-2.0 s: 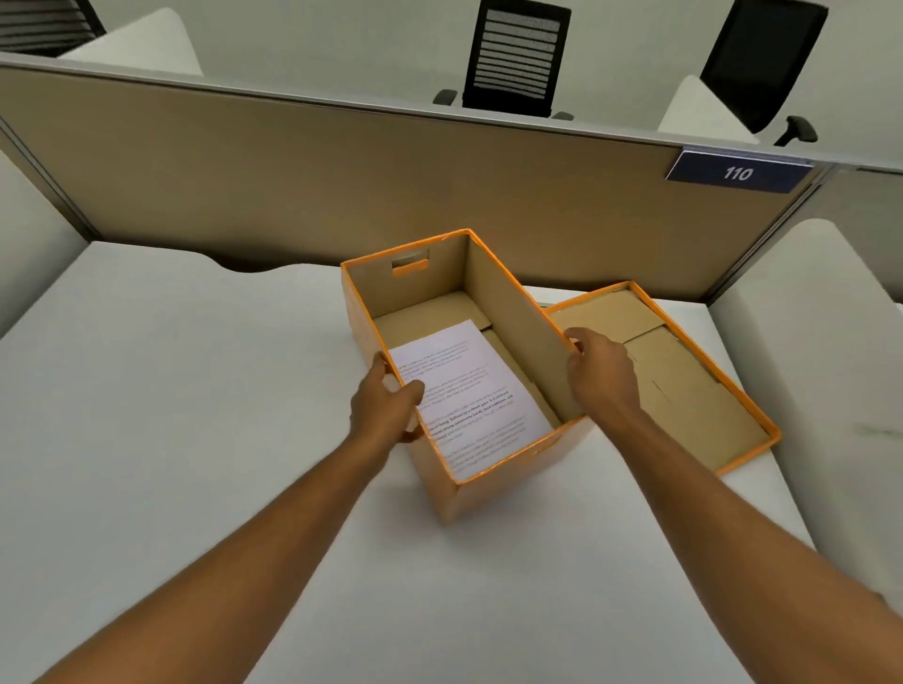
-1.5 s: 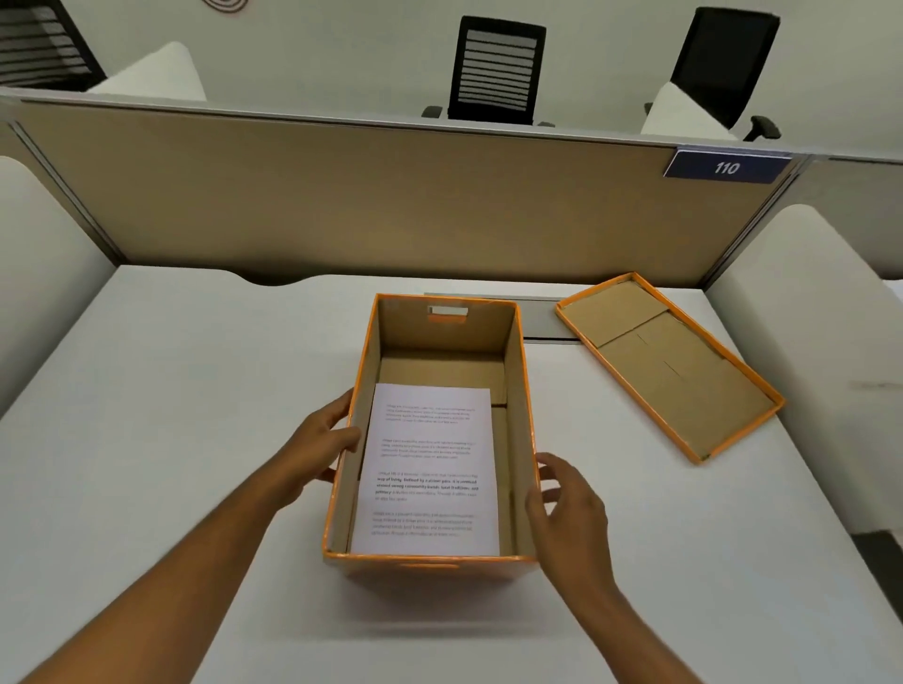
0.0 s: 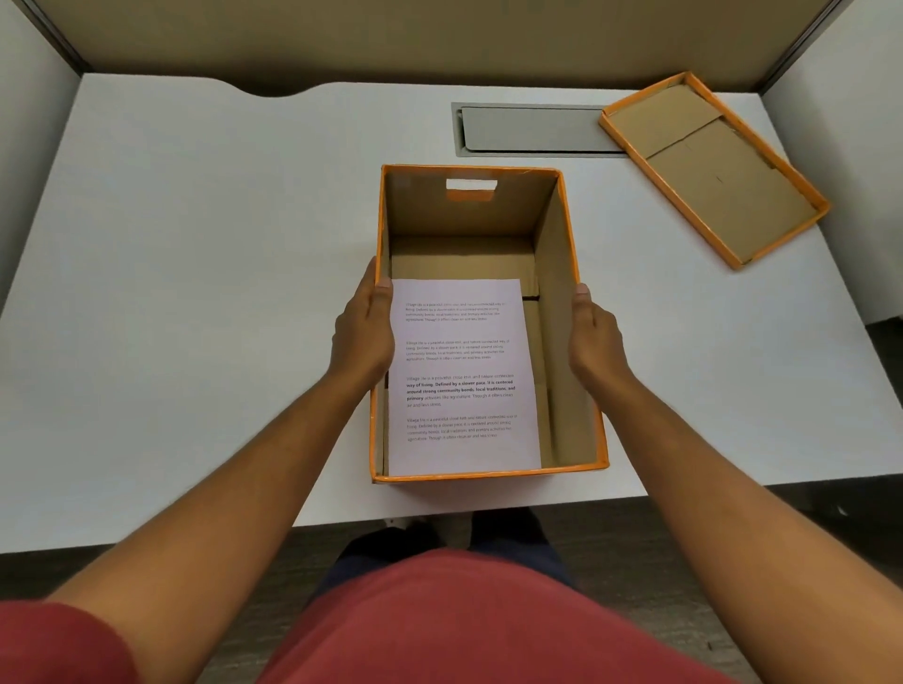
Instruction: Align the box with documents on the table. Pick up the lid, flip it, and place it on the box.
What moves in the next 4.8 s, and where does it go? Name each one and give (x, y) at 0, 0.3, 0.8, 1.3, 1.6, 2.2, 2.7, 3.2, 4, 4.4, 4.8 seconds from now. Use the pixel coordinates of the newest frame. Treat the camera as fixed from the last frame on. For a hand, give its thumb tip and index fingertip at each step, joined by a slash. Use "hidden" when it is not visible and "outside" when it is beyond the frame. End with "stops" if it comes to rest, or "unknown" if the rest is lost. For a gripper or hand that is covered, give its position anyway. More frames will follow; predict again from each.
orange cardboard box with printed paper: (480, 324) (479, 330) (479, 332) (437, 344) stops
orange box lid: (714, 168) (714, 168) (714, 168) (714, 168) (718, 165) (687, 232) (703, 327) (694, 332) (680, 289) (653, 297) (609, 246)
left hand: (383, 279)/(375, 264) (383, 284)/(376, 270) (420, 302)/(384, 256) (573, 261)/(559, 218) (696, 298)/(682, 267) (694, 286)/(681, 265) (696, 408)/(691, 366) (706, 377)/(676, 346) (828, 285)/(748, 244) (776, 280)/(720, 245) (624, 233)/(579, 201)
right hand: (579, 290)/(567, 337) (581, 295)/(569, 341) (580, 294)/(551, 325) (647, 261)/(633, 266) (722, 257)/(733, 243) (713, 280)/(706, 256) (723, 391)/(719, 355) (790, 294)/(795, 283) (801, 259)/(779, 249) (742, 299)/(705, 309) (763, 245)/(735, 241)

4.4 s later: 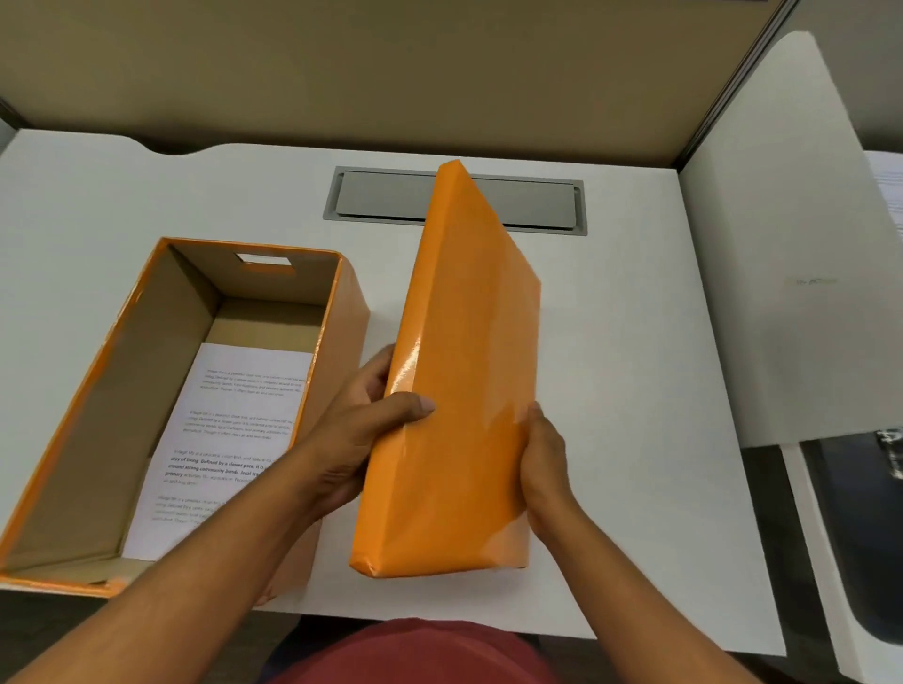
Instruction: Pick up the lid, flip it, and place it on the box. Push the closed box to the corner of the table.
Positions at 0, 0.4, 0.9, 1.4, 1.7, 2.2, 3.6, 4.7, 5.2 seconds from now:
orange cardboard box with printed paper: (205, 416) (205, 416) (205, 416) (205, 416) (205, 416) hidden hidden hidden outside
orange box lid: (459, 388) (395, 330) (224, 352) (223, 378) (236, 392) (200, 405) (269, 401) (205, 403) outside
left hand: (436, 408)/(427, 353) (272, 337)/(256, 294) (32, 346)/(50, 333) (55, 373)/(72, 352) (68, 391)/(82, 366) outside/(73, 440) (162, 274)/(164, 242) (56, 389)/(96, 376) outside
right hand: (536, 405)/(518, 408) (501, 355)/(496, 343) (256, 375)/(289, 344) (250, 389)/(215, 379) (262, 406)/(268, 389) (174, 545)/(270, 482) (282, 289)/(315, 254) (178, 425)/(264, 397) outside/(24, 273)

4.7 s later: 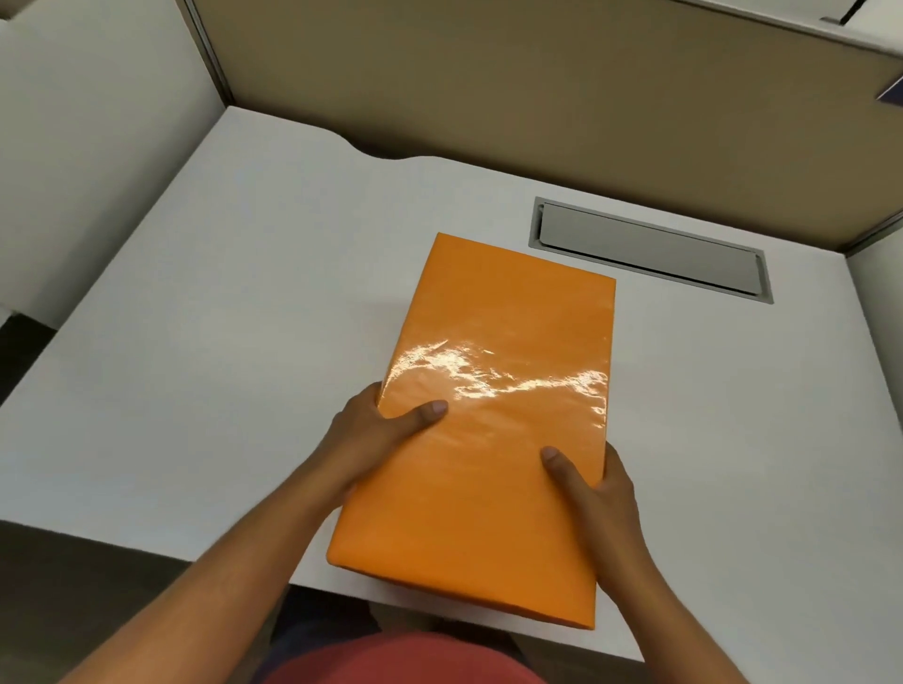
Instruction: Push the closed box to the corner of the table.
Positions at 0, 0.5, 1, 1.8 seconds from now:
orange cardboard box with printed paper: hidden (215, 401) (156, 343) (191, 262)
orange box lid: (491, 420) (234, 243) (161, 200) (164, 121)
left hand: (444, 398)/(415, 381) (171, 213)/(174, 225) (100, 173)/(111, 193) (149, 158)/(142, 134)
right hand: (554, 450)/(582, 428) (280, 265)/(333, 266) (205, 213)/(265, 222) (175, 173)/(218, 145)

